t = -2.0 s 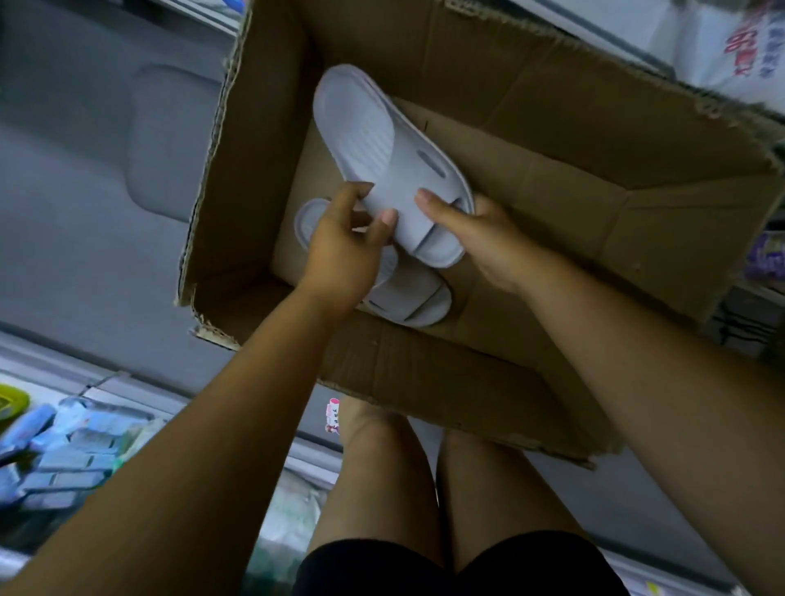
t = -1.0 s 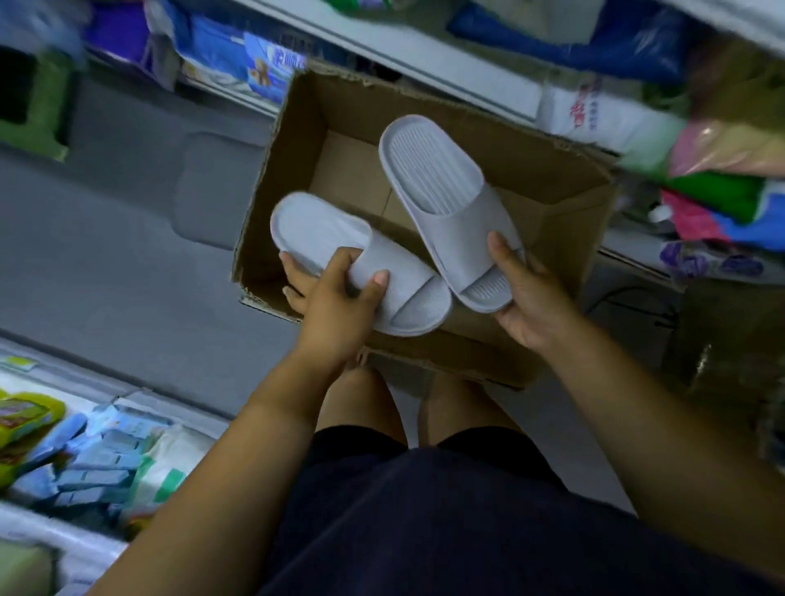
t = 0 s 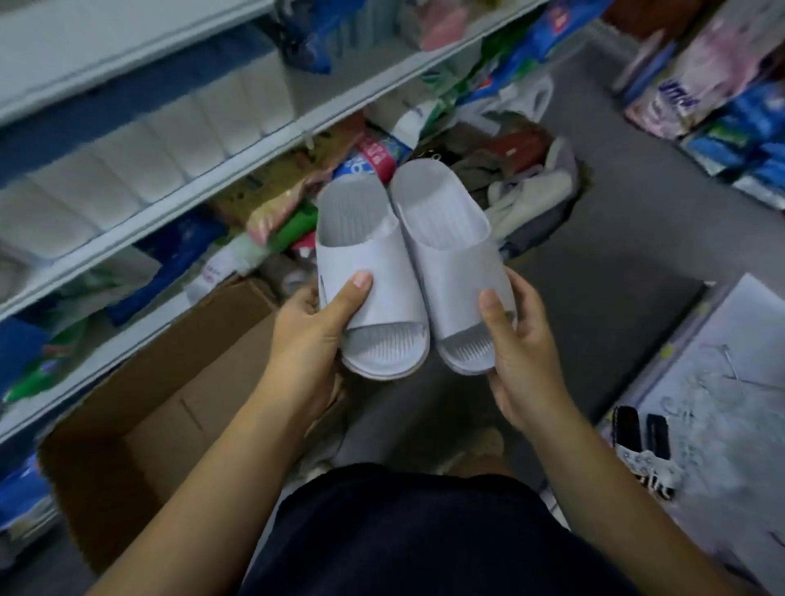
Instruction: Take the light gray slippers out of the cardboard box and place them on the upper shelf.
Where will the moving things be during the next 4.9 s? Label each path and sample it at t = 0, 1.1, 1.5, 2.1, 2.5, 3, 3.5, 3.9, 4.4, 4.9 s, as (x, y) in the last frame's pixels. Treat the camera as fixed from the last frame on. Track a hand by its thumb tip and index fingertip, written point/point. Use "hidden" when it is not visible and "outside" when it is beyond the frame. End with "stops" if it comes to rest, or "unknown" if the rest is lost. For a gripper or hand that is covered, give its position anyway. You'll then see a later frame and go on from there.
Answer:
light gray slide slipper: (451, 264) outside outside outside outside outside outside outside outside outside
light gray slide slipper: (370, 273) outside outside outside outside outside outside outside outside outside
left hand: (365, 282)/(362, 274) outside outside outside outside outside outside outside outside outside
right hand: (485, 291)/(495, 269) outside outside outside outside outside outside outside outside outside

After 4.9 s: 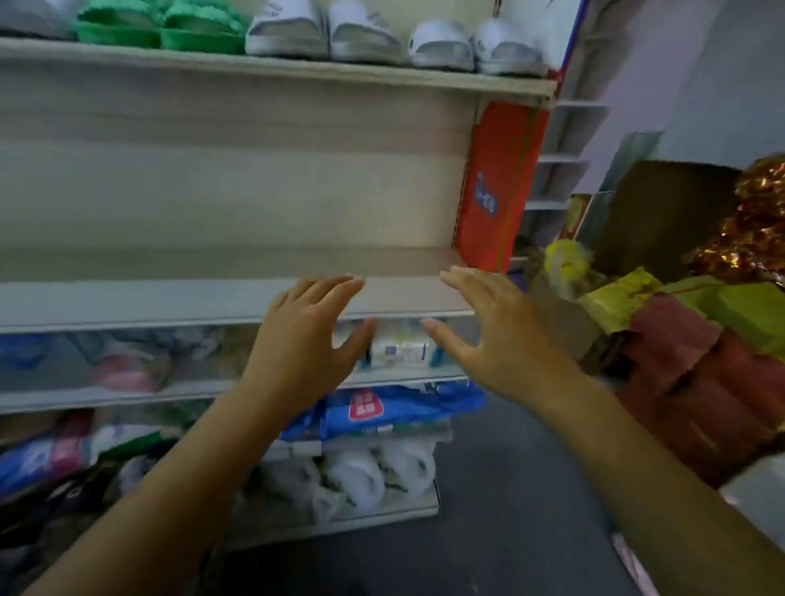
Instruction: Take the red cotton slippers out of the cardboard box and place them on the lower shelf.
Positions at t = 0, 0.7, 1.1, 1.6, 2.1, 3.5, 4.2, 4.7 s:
brown corduroy bear slipper: hidden (161, 490) (161, 490) (161, 490) (153, 490) outside outside outside
brown corduroy bear slipper: hidden outside outside outside outside outside outside (84, 491)
left hand: (375, 322)/(359, 284) outside outside outside outside outside outside outside
right hand: (427, 317)/(444, 275) outside/(152, 542) outside (108, 539)/(132, 525) (129, 499)/(155, 506) outside/(18, 574) outside (59, 495)/(78, 488)

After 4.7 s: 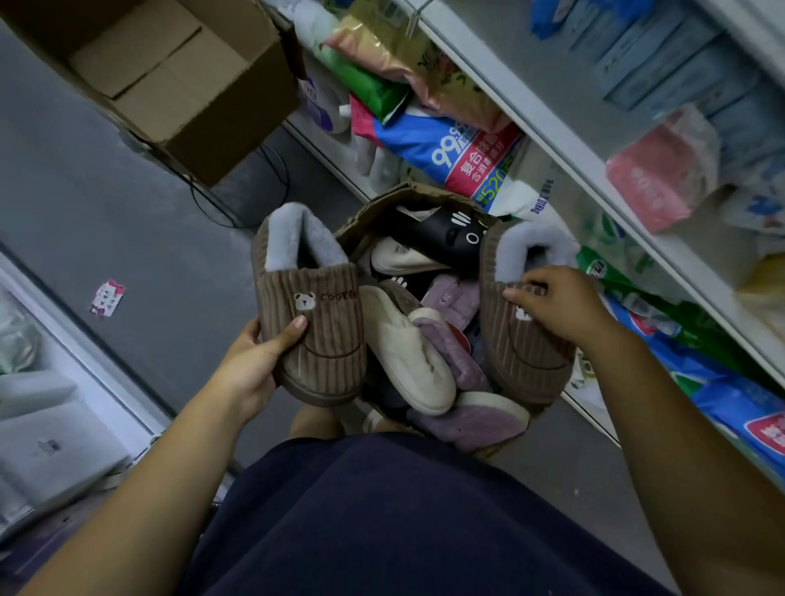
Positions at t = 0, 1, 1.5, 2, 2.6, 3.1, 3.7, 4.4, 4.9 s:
brown corduroy bear slipper: (309, 307) (277, 294) (358, 300) (351, 310) (370, 290) (402, 256) (391, 245) stops
brown corduroy bear slipper: (527, 313) (385, 296) (419, 329) (412, 319) (428, 308) hidden hidden hidden hidden
red fur-lined slipper: (471, 323) (471, 323) (471, 323) (471, 323) (456, 327) (539, 300) (472, 295) (483, 335) (627, 403)
red fur-lined slipper: (514, 293) (514, 293) (514, 293) (514, 293) (514, 293) (526, 299) (541, 307) (540, 307) (736, 501)
left hand: (303, 319)/(287, 307) (267, 308)/(269, 299) (350, 308)/(348, 314) (352, 322)/(344, 324) (370, 296)/(371, 299) (403, 266)/(386, 272) (491, 299)/(473, 290) (516, 349)/(470, 323) (659, 468)/(611, 390)
right hand: (505, 294)/(519, 298) (370, 258)/(377, 272) (441, 271)/(435, 265) (466, 324)/(461, 340) (479, 330)/(480, 343) (586, 337)/(557, 345) (538, 327)/(527, 328) (542, 337)/(550, 347) (757, 552)/(737, 553)

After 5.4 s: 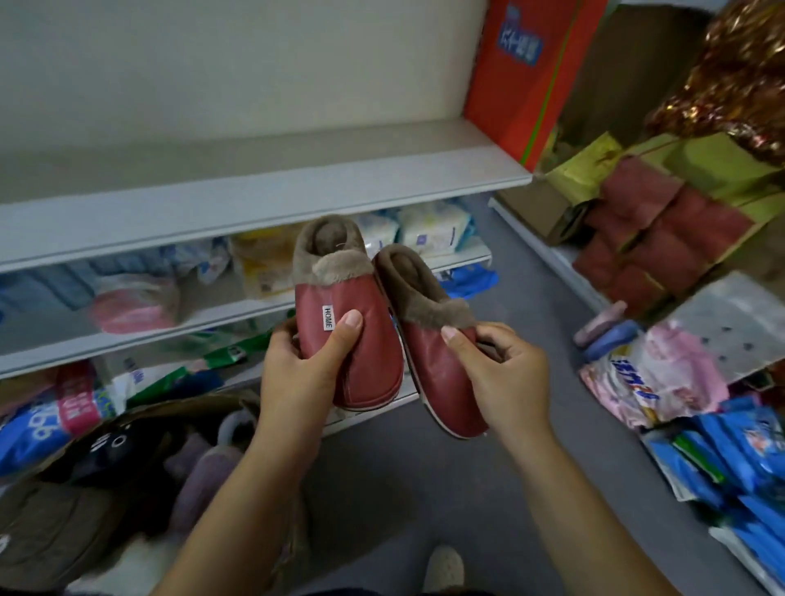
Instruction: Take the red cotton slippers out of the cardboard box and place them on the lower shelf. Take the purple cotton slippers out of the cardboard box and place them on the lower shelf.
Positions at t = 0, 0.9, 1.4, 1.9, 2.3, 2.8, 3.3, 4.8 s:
red fur-lined slipper: (347, 313) (438, 141) stops
red fur-lined slipper: (435, 342) (482, 141) (470, 137) (477, 134) (485, 144) stops
purple cotton slipper: (199, 501) (199, 501) (199, 501) (199, 501) (199, 501) (199, 501) (199, 501) (205, 448)
left hand: (353, 314)/(329, 314) (455, 117)/(425, 115) (463, 132)/(422, 119) (455, 141)/(427, 129) (474, 259)/(441, 240) (387, 459)/(333, 453) outside (152, 485)/(134, 497)
right hand: (447, 332)/(454, 342) (491, 123)/(496, 138) (475, 126)/(475, 139) (484, 141)/(492, 135) (500, 247)/(500, 221) (433, 404)/(409, 366) (260, 522)/(256, 474) (236, 395)/(230, 404)

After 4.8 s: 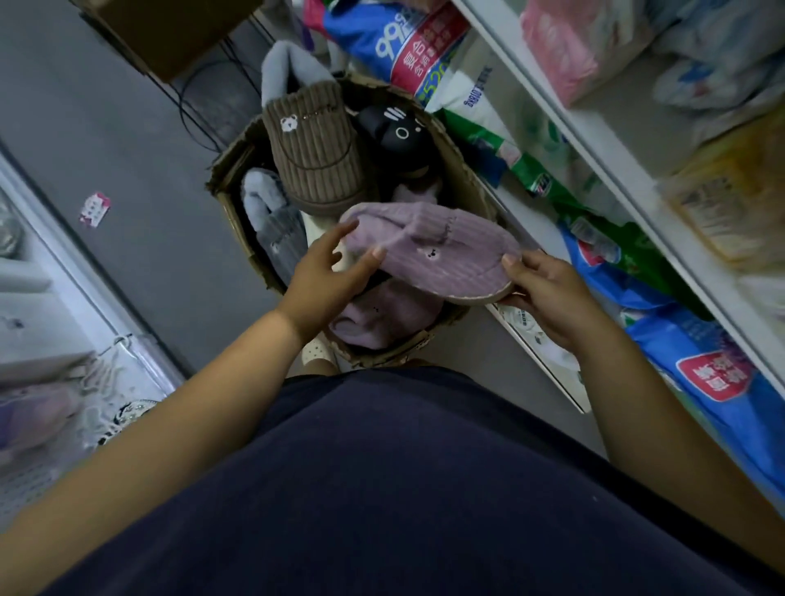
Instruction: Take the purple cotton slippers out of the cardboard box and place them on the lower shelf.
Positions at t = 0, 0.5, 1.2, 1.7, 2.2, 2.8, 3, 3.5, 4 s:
purple cotton slipper: (432, 252) (320, 249) (282, 277) (272, 287) (300, 358) (623, 553) outside outside outside
purple cotton slipper: (386, 313) (386, 313) (386, 314) (447, 307) (406, 399) outside outside outside outside
left hand: (380, 247)/(364, 225) (319, 223)/(321, 254) (235, 267)/(253, 271) (239, 240)/(261, 266) (299, 342)/(307, 350) outside/(734, 528) outside outside outside
right hand: (505, 260)/(492, 258) (421, 229)/(412, 236) (413, 279)/(431, 295) (506, 373)/(481, 364) (370, 487)/(388, 425) outside outside outside outside

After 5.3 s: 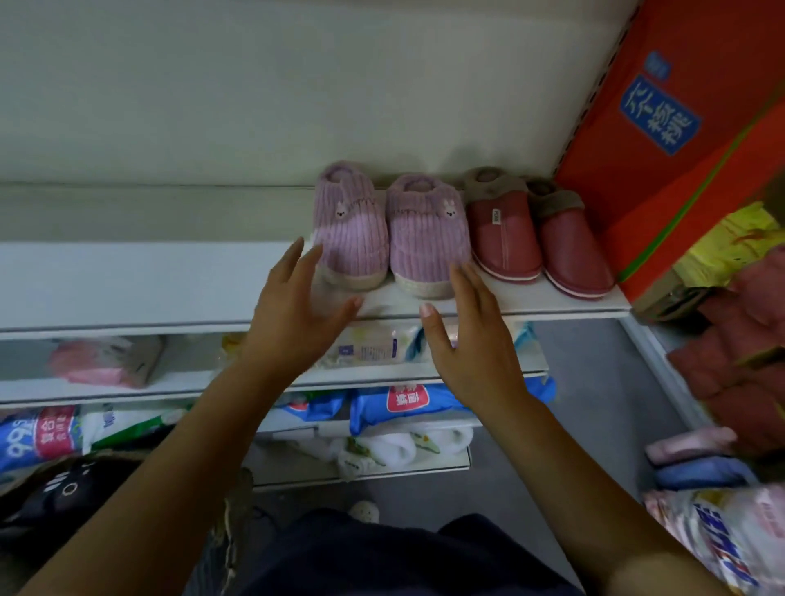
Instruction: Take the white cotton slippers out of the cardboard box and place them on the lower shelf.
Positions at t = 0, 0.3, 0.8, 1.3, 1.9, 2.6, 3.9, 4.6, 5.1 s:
brown corduroy bear slipper: outside outside outside outside outside outside (110, 531) (184, 562) (184, 562)
left hand: (360, 301)/(320, 245) (322, 464)/(287, 397) outside outside outside outside outside outside outside
right hand: (427, 308)/(455, 266) (398, 442)/(420, 377) outside/(279, 567) outside outside outside outside/(141, 568) outside (24, 576)/(55, 590)

